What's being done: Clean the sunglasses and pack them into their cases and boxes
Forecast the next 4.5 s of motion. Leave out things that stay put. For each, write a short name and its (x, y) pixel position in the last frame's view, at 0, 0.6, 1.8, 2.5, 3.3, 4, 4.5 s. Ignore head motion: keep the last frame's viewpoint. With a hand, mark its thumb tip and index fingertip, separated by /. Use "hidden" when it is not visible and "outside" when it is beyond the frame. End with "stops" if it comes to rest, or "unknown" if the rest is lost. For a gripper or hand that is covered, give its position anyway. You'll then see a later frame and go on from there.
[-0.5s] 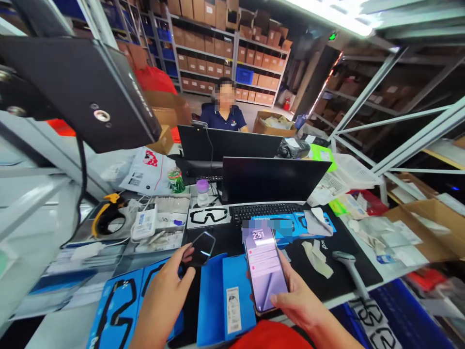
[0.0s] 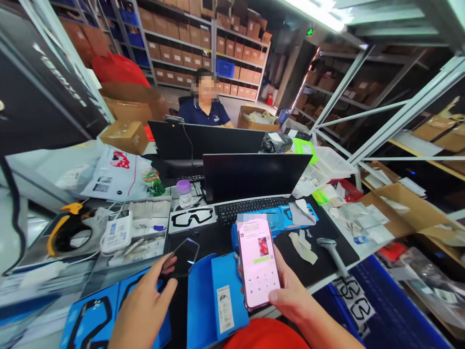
smartphone: (258, 260) (253, 266) (233, 268) (230, 268) (210, 268) (204, 277) (210, 278)
left hand: (170, 274)/(170, 256) (171, 273)/(173, 251) (164, 276)/(169, 252) (163, 276)/(169, 252) (169, 271)/(176, 246) stops
right hand: (272, 300)/(258, 239) (259, 285)/(250, 252) (231, 289)/(230, 255) (232, 285)/(228, 254) (226, 287)/(208, 253) (206, 310)/(209, 257) (208, 314)/(211, 259)

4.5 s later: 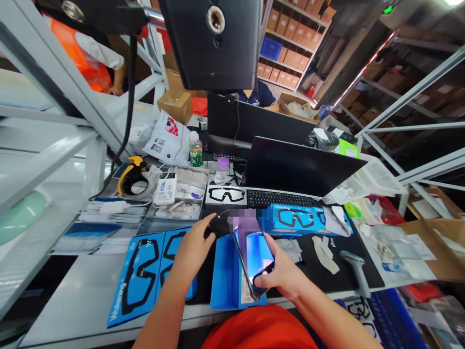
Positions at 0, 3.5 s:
smartphone: (254, 254) (213, 235)
left hand: (210, 232)/(214, 213) (208, 220)/(208, 219)
right hand: (256, 286)/(253, 237) (228, 252)/(217, 225)

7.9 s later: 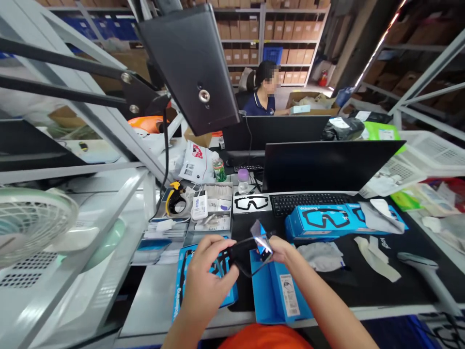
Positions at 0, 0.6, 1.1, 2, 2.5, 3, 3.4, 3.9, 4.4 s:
smartphone: hidden (282, 245) (261, 246) (246, 242) stops
black sunglasses: (236, 253) (249, 234) (236, 226) hidden hidden hidden hidden hidden hidden
left hand: (231, 257)/(237, 245) (238, 236)/(244, 226) (237, 228)/(242, 220) (235, 223)/(240, 220) (234, 220)/(239, 221) (233, 218)/(239, 218) (234, 216)/(241, 216) (233, 222)/(242, 218) (233, 220)/(242, 218)

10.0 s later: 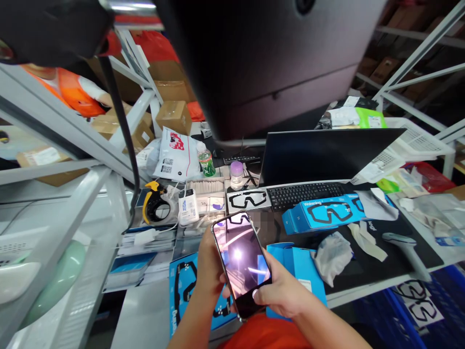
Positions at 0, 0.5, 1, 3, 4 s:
smartphone: (243, 263) (243, 264) (250, 267) (415, 235) (417, 236)
black sunglasses: hidden hidden hidden (314, 274) (391, 312)
right hand: (254, 308)/(235, 249) (253, 307)/(237, 251) (264, 320)/(248, 263) (422, 227)/(420, 226) (444, 322)/(430, 318)

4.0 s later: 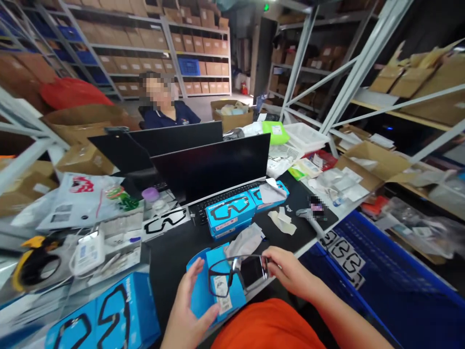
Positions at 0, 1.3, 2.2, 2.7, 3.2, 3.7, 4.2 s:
black sunglasses: (237, 274) (340, 185) (291, 192) (292, 196) (294, 195) (277, 206) (275, 218)
small white wipe: hidden hidden (266, 224) (265, 230) (266, 230) (264, 238) (275, 245)
right hand: (267, 265)/(258, 266) (351, 191)/(347, 195) (305, 198)/(302, 202) (306, 201)/(302, 205) (308, 202)/(304, 205) (298, 206)/(297, 212) (293, 214)/(290, 218)

